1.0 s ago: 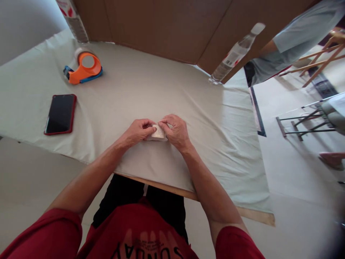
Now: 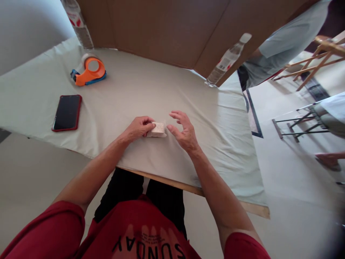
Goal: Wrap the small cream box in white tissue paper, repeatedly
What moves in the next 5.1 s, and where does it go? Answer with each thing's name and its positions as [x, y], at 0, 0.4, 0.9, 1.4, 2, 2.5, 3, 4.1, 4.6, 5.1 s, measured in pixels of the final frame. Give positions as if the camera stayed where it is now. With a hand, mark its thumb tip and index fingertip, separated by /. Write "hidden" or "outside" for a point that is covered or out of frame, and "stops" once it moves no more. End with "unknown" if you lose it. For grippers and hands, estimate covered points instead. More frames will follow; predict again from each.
left hand: [155, 125]/[155, 126] [155, 125]/[156, 125] [156, 125]/[156, 124] [156, 125]/[156, 125] [154, 127]/[156, 124] [153, 123]/[153, 115] [157, 132]/[158, 115] stops
right hand: [165, 127]/[164, 116] [156, 131]/[153, 124] [155, 134]/[159, 117] [156, 135]/[159, 120] [157, 136]/[163, 117] [159, 132]/[165, 113] [162, 134]/[164, 118] [162, 126]/[159, 129] [170, 117]/[168, 121] [161, 123]/[161, 128]

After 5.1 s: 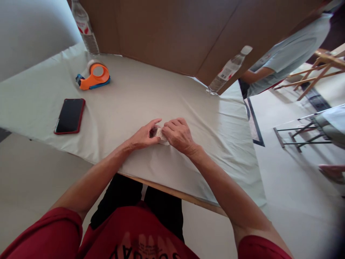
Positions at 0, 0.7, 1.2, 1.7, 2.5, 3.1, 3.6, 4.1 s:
white tissue paper: [161, 136] [163, 135] [164, 132] [163, 134] [165, 131] [163, 132] [161, 124] [159, 136]
left hand: [158, 139]/[162, 120] [158, 141]/[164, 120] [158, 140]/[163, 118] [157, 136]/[161, 127] [153, 126]/[152, 119] [145, 120]/[143, 119] [142, 116]/[137, 106] [148, 122]/[151, 126]
right hand: [163, 129]/[162, 134] [167, 130]/[166, 125] [168, 114]/[167, 119] [177, 103]/[173, 108] [178, 119]/[177, 125] [182, 119]/[183, 123] [183, 123]/[187, 118] [168, 148]/[165, 151]

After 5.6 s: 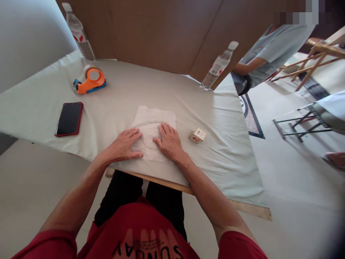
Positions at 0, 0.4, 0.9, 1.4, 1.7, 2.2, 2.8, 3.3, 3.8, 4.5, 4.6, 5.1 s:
small cream box: [197, 136] [197, 136] [197, 136] [197, 134] [181, 130] [153, 134] stops
left hand: [143, 152]/[142, 134] [146, 145]/[149, 133] [152, 143]/[154, 132] [152, 145]/[153, 129] [147, 136]/[149, 124] [140, 133]/[147, 127] [139, 133]/[147, 127] [138, 133]/[146, 127] [138, 133]/[146, 127] [142, 146]/[147, 139] [140, 156]/[146, 149] [141, 148]/[145, 150]
right hand: [154, 137]/[158, 126] [155, 137]/[159, 126] [156, 136]/[158, 126] [192, 135]/[197, 125] [177, 134]/[181, 124] [153, 141]/[151, 125] [155, 141]/[152, 128] [154, 141]/[152, 127] stops

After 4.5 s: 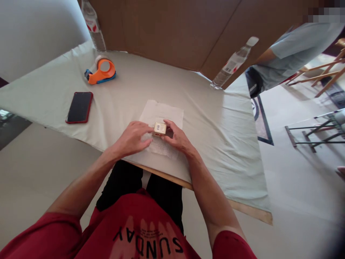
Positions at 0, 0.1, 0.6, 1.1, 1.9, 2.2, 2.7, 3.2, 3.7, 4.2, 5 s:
white tissue paper: [160, 128] [160, 128] [160, 128] [160, 128] [163, 119] [163, 120] [162, 123] [164, 121] stops
left hand: [148, 139]/[153, 133] [145, 149]/[152, 143] [147, 142]/[150, 143] [150, 139]/[153, 140] [155, 126]/[154, 127] [157, 126]/[154, 128] [157, 127]/[154, 129] [156, 126]/[153, 127] [143, 124]/[140, 121] [147, 126]/[138, 128] [149, 126]/[146, 125]
right hand: [162, 137]/[161, 121] [162, 137]/[161, 121] [162, 137]/[161, 122] [162, 136]/[161, 125] [168, 132]/[169, 133] [168, 130]/[170, 133] [177, 125]/[177, 128] [159, 137]/[156, 128] [154, 135]/[154, 131] [156, 131]/[154, 128] [154, 135]/[156, 131]

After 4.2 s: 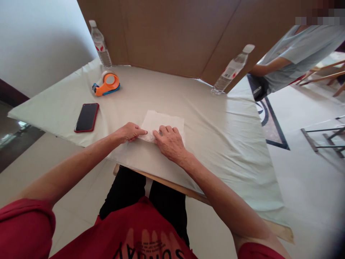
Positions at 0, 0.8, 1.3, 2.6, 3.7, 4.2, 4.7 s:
white tissue paper: [162, 127] [163, 125] [169, 124] [171, 129] [169, 128] [167, 130] [166, 130]
left hand: [148, 133]/[139, 135] [150, 133]/[147, 132] [157, 134]/[159, 133] [159, 138]/[162, 137] [166, 137]/[163, 137] [157, 137]/[163, 132] [159, 147]/[163, 139]
right hand: [157, 137]/[155, 135] [155, 141]/[157, 137] [159, 141]/[157, 127] [173, 137]/[182, 125] [169, 134]/[174, 124] [165, 134]/[169, 125] [166, 135]/[170, 125]

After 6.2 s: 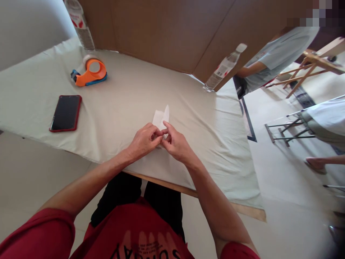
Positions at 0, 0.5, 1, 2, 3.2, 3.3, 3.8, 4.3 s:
small cream box: hidden hidden hidden [161, 141] [160, 133] stops
white tissue paper: [161, 122] [161, 126] [161, 125] [163, 134] [161, 130] [162, 129] stops
left hand: [158, 137]/[158, 138] [156, 138]/[164, 133] [157, 138]/[162, 138] [157, 137]/[158, 125] [164, 134]/[162, 125] [165, 133]/[162, 124] [164, 132]/[159, 122] [164, 132]/[159, 125]
right hand: [162, 141]/[160, 122] [163, 130]/[159, 120] [163, 123]/[165, 122] [161, 133]/[163, 134] [166, 125]/[165, 131] [166, 124]/[165, 130] [174, 124]/[174, 122] [165, 128]/[163, 126]

